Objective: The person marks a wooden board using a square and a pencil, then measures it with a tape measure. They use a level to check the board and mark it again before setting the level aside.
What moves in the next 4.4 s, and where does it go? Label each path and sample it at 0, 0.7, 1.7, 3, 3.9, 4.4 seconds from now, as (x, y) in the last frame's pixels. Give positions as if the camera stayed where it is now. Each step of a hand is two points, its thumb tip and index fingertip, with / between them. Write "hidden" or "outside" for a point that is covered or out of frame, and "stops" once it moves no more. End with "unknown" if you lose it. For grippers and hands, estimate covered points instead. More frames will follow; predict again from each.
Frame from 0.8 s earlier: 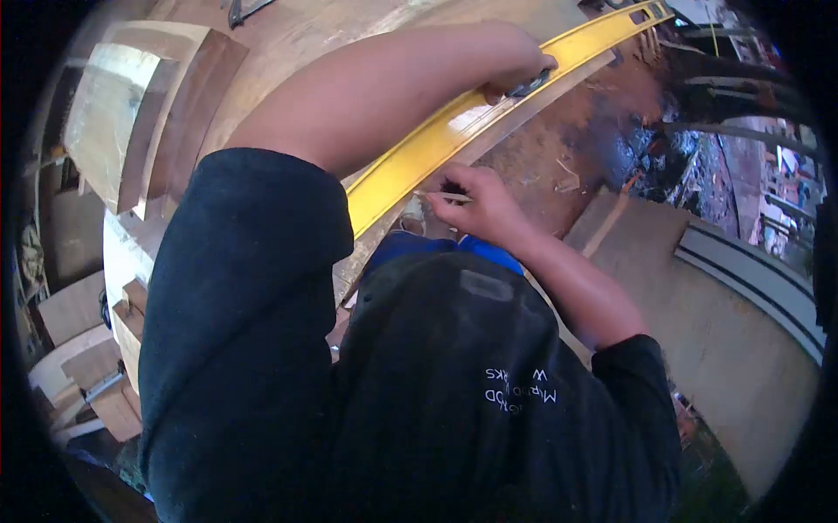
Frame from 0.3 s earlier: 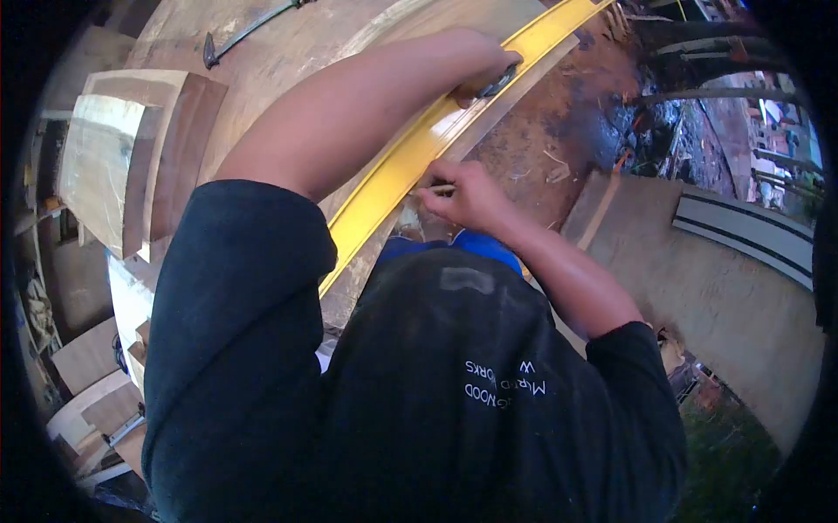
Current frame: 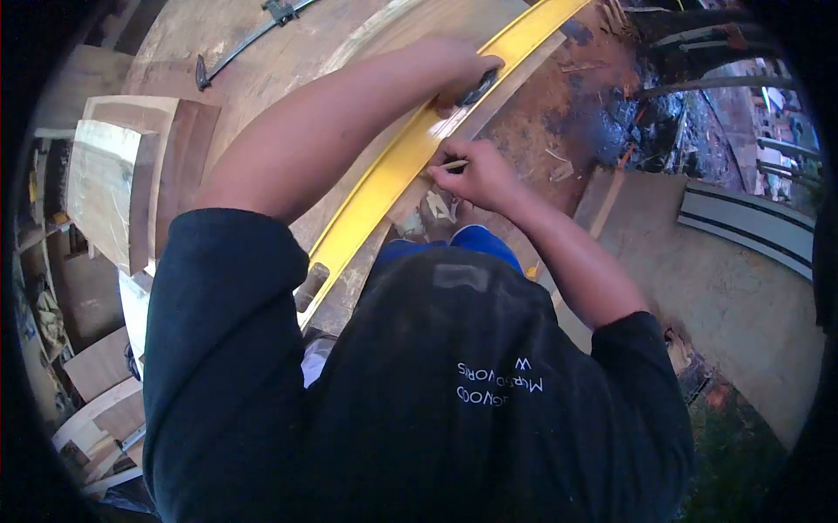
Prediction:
long yellow spirit level: (443, 115) (461, 91) (482, 71) (447, 111) (453, 100) (435, 39)
pencil: (452, 165) (514, 85) (584, 25) (454, 163) (578, 100) outside
left hand: (434, 110)/(494, 67) (438, 110)/(503, 62) (445, 107)/(508, 60) (437, 110)/(501, 66) (446, 143)/(465, 90) (413, 74)/(426, 19)
right hand: (433, 173)/(438, 165) (501, 92)/(504, 87) (573, 23)/(574, 22) (446, 162)/(455, 156) (557, 98)/(560, 79) (515, 29)/outside

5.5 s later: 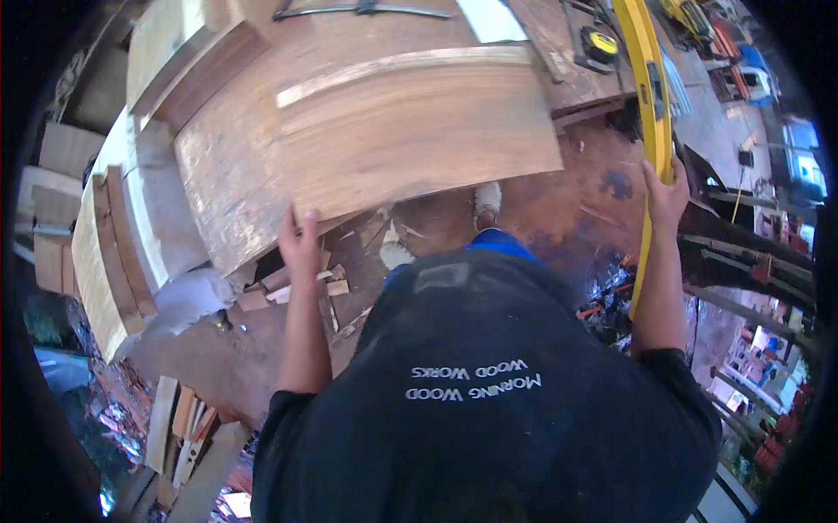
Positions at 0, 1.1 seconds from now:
long yellow spirit level: (657, 118) (673, 45)
wide wooden board with pale edge: (416, 128) (376, 157)
left hand: (310, 211)/(296, 199) (315, 213)/(302, 220)
right hand: (645, 162)/(664, 153) (676, 73)/(685, 79)

